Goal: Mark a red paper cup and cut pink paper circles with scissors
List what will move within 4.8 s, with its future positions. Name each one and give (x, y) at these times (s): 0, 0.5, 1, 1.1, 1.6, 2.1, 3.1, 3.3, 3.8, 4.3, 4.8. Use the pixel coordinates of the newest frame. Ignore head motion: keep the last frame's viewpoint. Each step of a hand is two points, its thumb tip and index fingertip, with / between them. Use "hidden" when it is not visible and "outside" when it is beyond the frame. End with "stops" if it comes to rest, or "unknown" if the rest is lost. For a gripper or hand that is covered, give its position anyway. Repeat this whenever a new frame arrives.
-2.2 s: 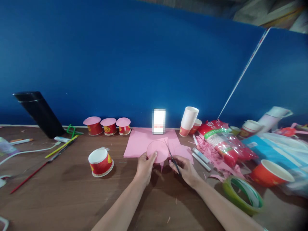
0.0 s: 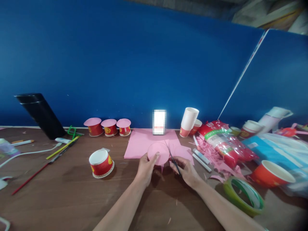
left hand: (159, 152)/(160, 151) (165, 159)/(163, 157) (163, 156)/(163, 158) (163, 156)/(163, 158) (164, 157)/(164, 159) (166, 160)/(165, 159) (164, 157)/(164, 162) stops

